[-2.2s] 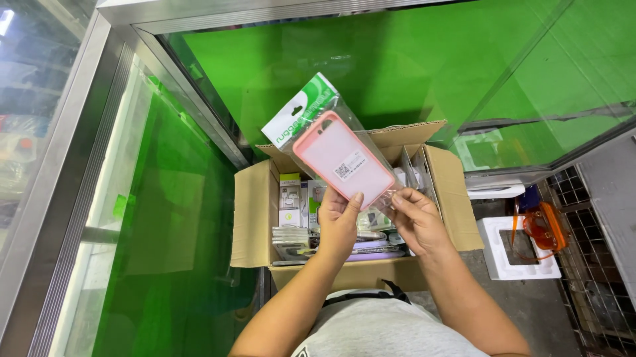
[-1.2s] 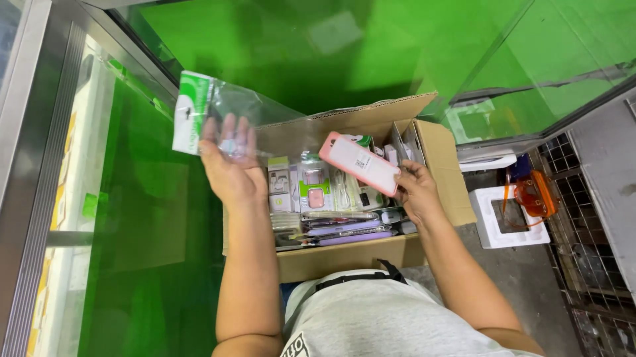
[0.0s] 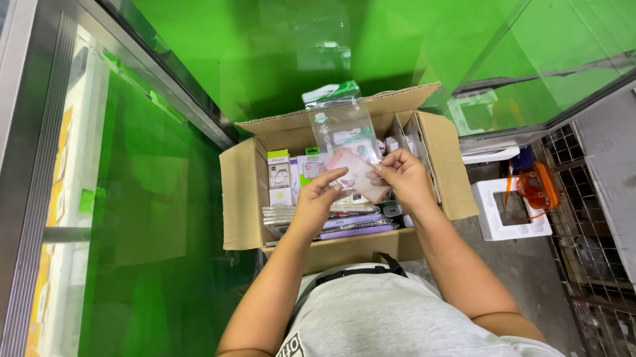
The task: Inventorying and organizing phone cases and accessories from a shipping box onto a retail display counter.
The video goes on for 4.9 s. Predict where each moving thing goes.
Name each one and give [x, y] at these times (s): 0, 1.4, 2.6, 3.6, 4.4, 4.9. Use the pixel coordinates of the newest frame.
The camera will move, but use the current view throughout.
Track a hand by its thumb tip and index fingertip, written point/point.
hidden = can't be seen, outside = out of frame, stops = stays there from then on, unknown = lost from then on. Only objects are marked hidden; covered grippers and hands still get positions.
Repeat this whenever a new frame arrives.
pink phone case: [358, 175] [354, 161] [330, 159] outside hidden hidden
clear sleeve with green header: [343, 139] [295, 154] [317, 146] outside hidden hidden
white phone case with sticker print: hidden [358, 164] [358, 164] [358, 164] [358, 164] [371, 163]
clear sleeve with green header: hidden [356, 158] [356, 158] [356, 158] [356, 158] [370, 154]
left hand: [339, 185]/[344, 169] [308, 196]/[278, 166] [325, 195]/[296, 151] outside [337, 164]/[336, 149] [350, 211]/[349, 203]
right hand: [380, 166]/[386, 161] [361, 181]/[364, 170] [346, 165]/[345, 143] outside [360, 174]/[370, 158] [376, 190]/[382, 170]

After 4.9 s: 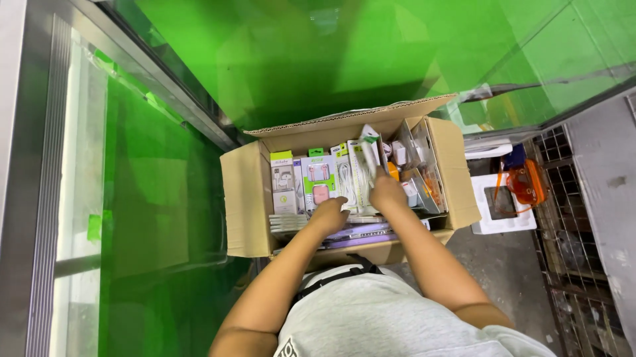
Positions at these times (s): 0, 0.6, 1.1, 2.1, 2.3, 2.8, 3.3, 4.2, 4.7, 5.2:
white phone case with sticker print: [372, 167] [349, 134] [339, 126] [361, 160] [365, 169] [361, 179] [359, 189] [359, 189] [359, 189] [347, 179]
clear sleeve with green header: [372, 159] [343, 122] [335, 114] [339, 143] [311, 129] [272, 132] [336, 149] [364, 151] [325, 164] [279, 160]
left hand: [347, 212]/[346, 203] [334, 154]/[348, 141] [321, 149]/[333, 131] [274, 131]/[291, 106] [244, 129]/[256, 102] [211, 146]/[223, 116] [287, 141]/[308, 119] [338, 201]/[339, 189] [334, 196]/[319, 163] [302, 196]/[274, 154]
right hand: [374, 191]/[380, 170] [381, 180]/[394, 135] [380, 190]/[377, 186] [399, 185]/[402, 181] [411, 181]/[411, 166] [383, 184]/[394, 173] [381, 188]/[384, 167] [382, 198]/[379, 184] [368, 187]/[374, 179] [362, 197]/[359, 173]

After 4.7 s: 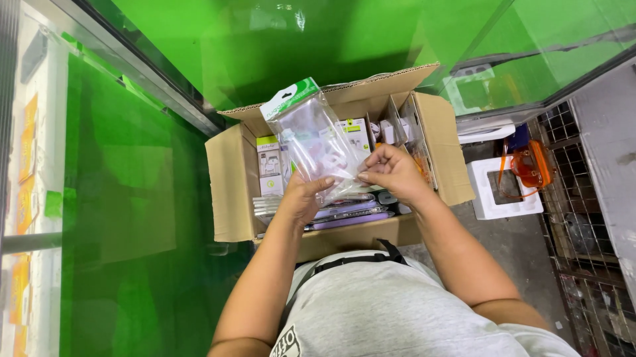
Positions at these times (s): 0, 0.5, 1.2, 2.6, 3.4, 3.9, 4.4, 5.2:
white phone case with sticker print: [344, 161] [344, 162] [334, 154] outside hidden hidden hidden hidden
clear sleeve with green header: [318, 141] [273, 140] [306, 135] outside hidden hidden hidden hidden
left hand: [332, 181]/[316, 149] [300, 182]/[271, 142] [326, 187]/[302, 141] outside outside [343, 206]/[346, 196] [316, 194]/[320, 189] [307, 139]/[307, 130]
right hand: [366, 171]/[372, 162] [362, 184]/[357, 160] [354, 162]/[348, 133] outside [332, 5]/[324, 11] [354, 182]/[365, 162] [345, 185]/[348, 163] [354, 158]/[350, 136]

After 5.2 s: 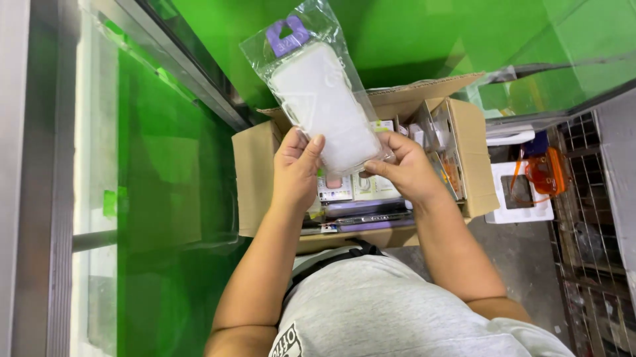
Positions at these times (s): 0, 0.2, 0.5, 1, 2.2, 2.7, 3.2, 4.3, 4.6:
yellow cartoon phone case with white inside: [324, 107] [314, 107] [300, 105] [298, 106] [301, 125] [296, 124] [328, 144] [364, 182] [364, 182]
clear sleeve with purple tab: [314, 89] [299, 87] [286, 85] [283, 88] [283, 110] [276, 109] [294, 128] [312, 114] [346, 85]
left hand: [323, 139]/[323, 129] [314, 139]/[313, 128] [301, 137]/[299, 129] [298, 136]/[295, 128] [272, 140]/[279, 122] [267, 138]/[272, 120] [214, 132]/[229, 112] [265, 137]/[253, 105] [348, 182]/[334, 146]
right hand: [370, 162]/[367, 138] [368, 146]/[371, 129] [366, 148]/[369, 141] [363, 158]/[366, 150] [354, 156]/[352, 151] [359, 157]/[358, 149] [381, 155]/[382, 153] [365, 163]/[361, 158] [372, 140]/[372, 135]

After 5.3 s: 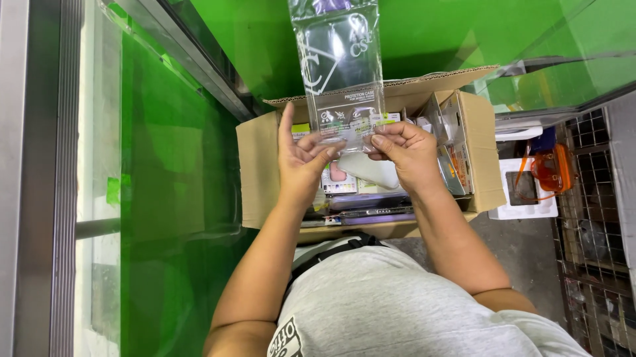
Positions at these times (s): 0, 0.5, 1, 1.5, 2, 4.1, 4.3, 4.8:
yellow cartoon phone case with white inside: [370, 170] [364, 163] [353, 144] [345, 126] [337, 114] hidden hidden hidden
clear sleeve with purple tab: [342, 75] [270, 91] [269, 90] [313, 96] [313, 94] hidden hidden hidden
left hand: [332, 149]/[300, 112] [304, 151]/[268, 101] [297, 153]/[259, 102] [326, 163]/[302, 105] [341, 160]/[321, 114] [248, 25]/outside [338, 157]/[343, 137] [336, 185]/[332, 163]
right hand: [378, 138]/[378, 131] [363, 164]/[365, 140] [369, 166]/[368, 152] [369, 127]/[364, 101] [360, 121]/[363, 94] unknown

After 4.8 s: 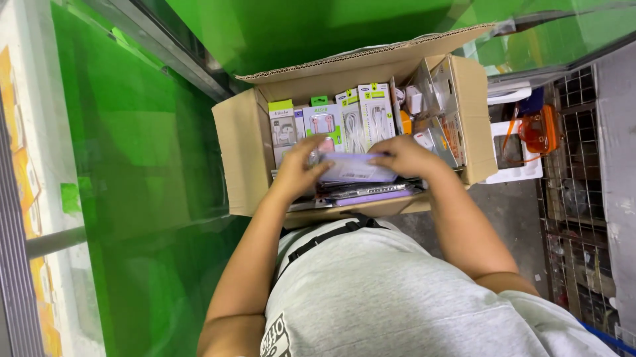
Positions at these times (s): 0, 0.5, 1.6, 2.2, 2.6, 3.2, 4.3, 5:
lavender phone case with barcode label: [356, 168] [330, 104] [314, 64] [322, 88] [330, 111] [351, 134] [350, 155] [350, 155]
clear sleeve with yellow tab: [348, 166] [317, 83] [299, 44] [297, 68] [266, 90] [220, 94] [328, 32] [337, 45]
left hand: [329, 166]/[323, 142] [335, 133]/[324, 109] [320, 104]/[305, 79] [307, 115]/[299, 93] [178, 104]/[194, 83] [179, 105]/[180, 88] [317, 137]/[280, 80] [325, 133]/[306, 112]
right hand: [373, 165]/[371, 157] [364, 119]/[359, 102] [385, 115]/[387, 116] [382, 127]/[377, 115] [388, 126]/[386, 116] [382, 135]/[390, 117] [372, 128]/[361, 111] [370, 118]/[382, 108]

